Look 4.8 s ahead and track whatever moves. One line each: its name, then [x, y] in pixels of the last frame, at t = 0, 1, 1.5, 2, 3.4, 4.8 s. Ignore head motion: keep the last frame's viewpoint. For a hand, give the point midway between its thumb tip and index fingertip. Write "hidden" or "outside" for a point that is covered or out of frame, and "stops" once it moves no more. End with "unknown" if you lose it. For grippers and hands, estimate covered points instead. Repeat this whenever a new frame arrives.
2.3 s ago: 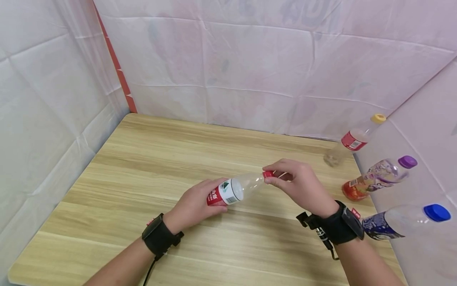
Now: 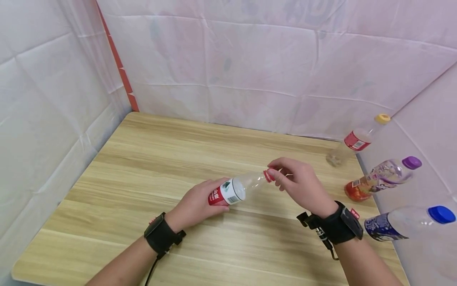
clear water bottle with red and white label: [232, 191] [232, 192] [232, 193] [231, 192] [224, 181] [220, 138]
red bottle cap: [270, 175] [271, 174] [271, 176] [271, 174] [274, 198] [264, 216]
left hand: [236, 197] [237, 199] [236, 199] [236, 199] [229, 189] [228, 145]
right hand: [275, 173] [272, 174] [272, 180] [271, 175] [279, 202] [268, 222]

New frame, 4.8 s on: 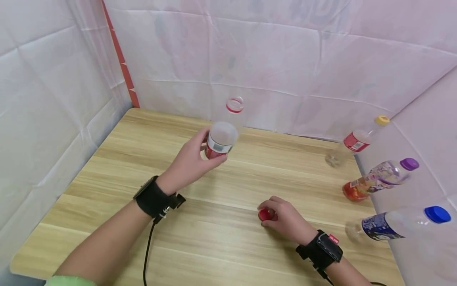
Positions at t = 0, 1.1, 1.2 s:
clear water bottle with red and white label: [223, 136] [210, 141] [211, 141]
left hand: [230, 144] [215, 144] [214, 143]
right hand: [267, 220] [278, 213] [283, 210]

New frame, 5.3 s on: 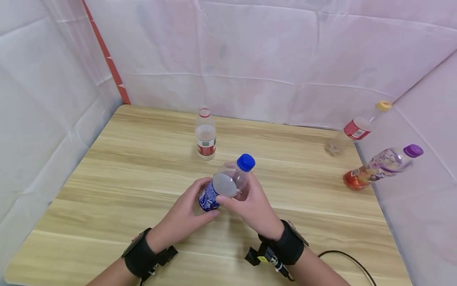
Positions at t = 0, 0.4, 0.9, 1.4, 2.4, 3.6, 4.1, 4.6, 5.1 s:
clear bottle with blue label: [221, 188] [221, 189] [222, 193] [223, 193] [222, 194] [223, 199] [224, 198] [222, 201] [224, 198]
blue bottle cap: [246, 162] [250, 164] [258, 177] [258, 181] [257, 183] [259, 189] [260, 186] [259, 190] [259, 185]
left hand: [224, 196] [225, 198] [221, 199] [218, 200] [218, 200] [219, 205] stops
right hand: [228, 181] [232, 180] [258, 176] [261, 185] [261, 176] [262, 193] [262, 190] [260, 194] [261, 183]

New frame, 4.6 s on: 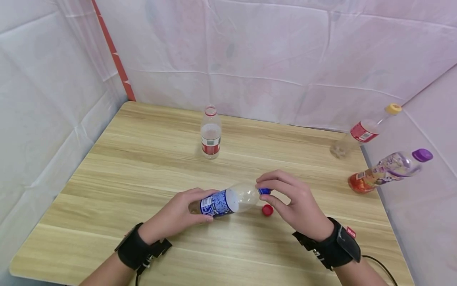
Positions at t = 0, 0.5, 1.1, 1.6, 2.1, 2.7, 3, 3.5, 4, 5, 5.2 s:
right hand: [266, 195] [267, 184] [265, 187] [266, 191] [265, 190] [268, 195] [267, 195] [268, 190] [266, 188] [265, 185] [264, 189]

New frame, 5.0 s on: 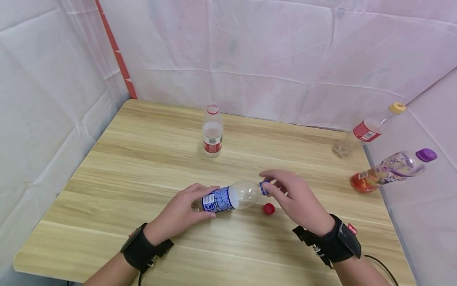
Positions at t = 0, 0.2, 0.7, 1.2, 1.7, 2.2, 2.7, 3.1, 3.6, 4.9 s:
clear bottle with blue label: [229, 197] [229, 197] [228, 197] [227, 195] [225, 189] [222, 180] [215, 164] [217, 143] [252, 121] [254, 134]
blue bottle cap: [266, 187] [266, 185] [266, 187] [270, 183] [277, 182] [287, 197] [285, 206] stops
left hand: [223, 203] [223, 203] [223, 203] [223, 202] [222, 197] [220, 189] [214, 174] [223, 153] [258, 130] [256, 137]
right hand: [267, 184] [266, 188] [267, 191] [268, 186] [280, 185] [293, 200] [291, 210] [292, 212] [294, 211] [313, 204]

